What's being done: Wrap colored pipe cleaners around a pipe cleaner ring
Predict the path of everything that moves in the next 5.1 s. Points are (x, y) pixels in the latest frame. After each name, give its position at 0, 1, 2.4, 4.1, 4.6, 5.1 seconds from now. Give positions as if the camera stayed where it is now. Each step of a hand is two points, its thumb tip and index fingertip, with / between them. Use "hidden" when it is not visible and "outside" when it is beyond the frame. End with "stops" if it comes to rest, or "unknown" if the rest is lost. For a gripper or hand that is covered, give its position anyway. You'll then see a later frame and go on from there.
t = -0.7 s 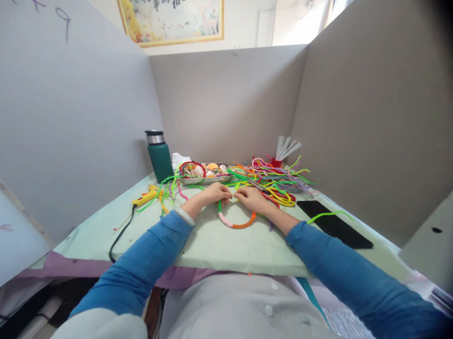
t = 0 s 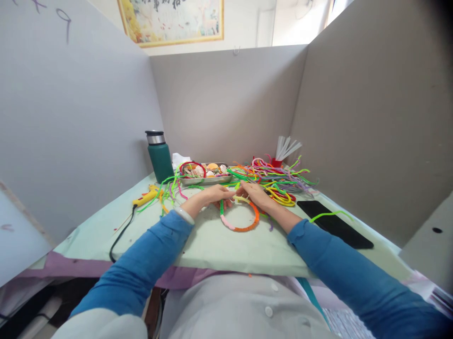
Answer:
lime green pipe cleaner: (237, 186) (236, 189) (232, 191) hidden (263, 167) (231, 181)
left hand: (238, 192)/(234, 202) (237, 202)/(232, 208) (237, 203)/(232, 207) (236, 190)/(233, 194) stops

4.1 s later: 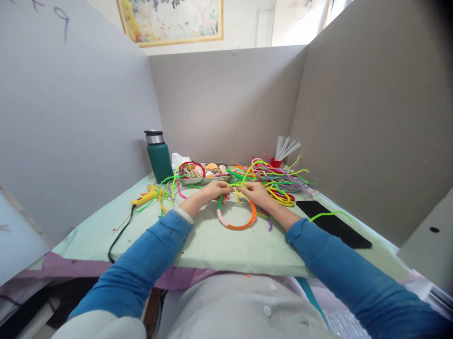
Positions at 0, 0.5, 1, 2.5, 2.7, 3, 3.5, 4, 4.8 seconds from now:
lime green pipe cleaner: hidden (263, 167) (230, 181) (233, 178) (233, 179) stops
left hand: (235, 190)/(232, 194) (236, 193)/(235, 197) (235, 193)/(235, 195) (237, 201)/(236, 199) (238, 201)/(235, 205) (237, 201)/(232, 205) stops

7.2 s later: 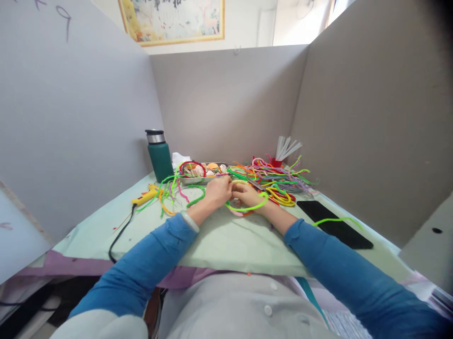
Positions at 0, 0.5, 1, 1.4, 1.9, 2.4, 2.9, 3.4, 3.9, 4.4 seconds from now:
multicolored pipe cleaner ring: (241, 200) (240, 200) (240, 200) (240, 197) (232, 192) (237, 208) (238, 208) (239, 208) (241, 209) (242, 211)
lime green pipe cleaner: (248, 208) (211, 200) (216, 201) (223, 202) (211, 184) (217, 194) (218, 192) (218, 195) (219, 197) (223, 200)
left hand: (232, 184)/(229, 185) (232, 182)/(231, 186) (231, 184)/(230, 188) (231, 182)/(228, 186) (224, 181)/(221, 185) (235, 191)/(230, 194) (238, 190)/(233, 196) (237, 191)/(232, 192) (235, 192)/(233, 192) (236, 197)/(236, 192)
right hand: (231, 195)/(229, 195) (232, 188)/(234, 194) (239, 181)/(240, 191) (247, 178)/(242, 190) (267, 165)/(261, 174) (236, 194)/(234, 191) (236, 194)/(237, 192) (239, 192)/(237, 191) (238, 192)/(236, 194) (237, 191)/(241, 196)

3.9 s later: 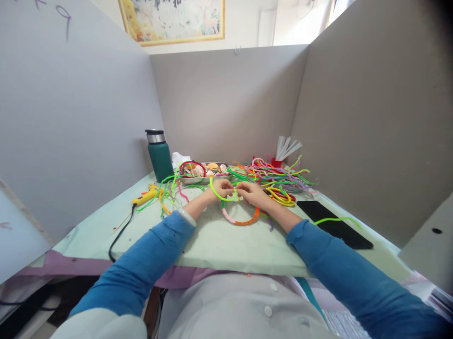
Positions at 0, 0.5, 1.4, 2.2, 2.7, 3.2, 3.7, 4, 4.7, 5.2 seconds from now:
lime green pipe cleaner: (219, 196) (222, 199) (225, 173) (228, 179) (225, 175) (231, 178) (230, 175) (229, 174) (227, 178) (234, 186)

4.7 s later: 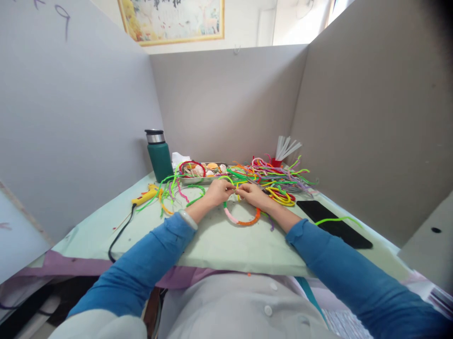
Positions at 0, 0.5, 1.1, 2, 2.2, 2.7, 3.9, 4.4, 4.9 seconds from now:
lime green pipe cleaner: (227, 178) (234, 186) (235, 189) stops

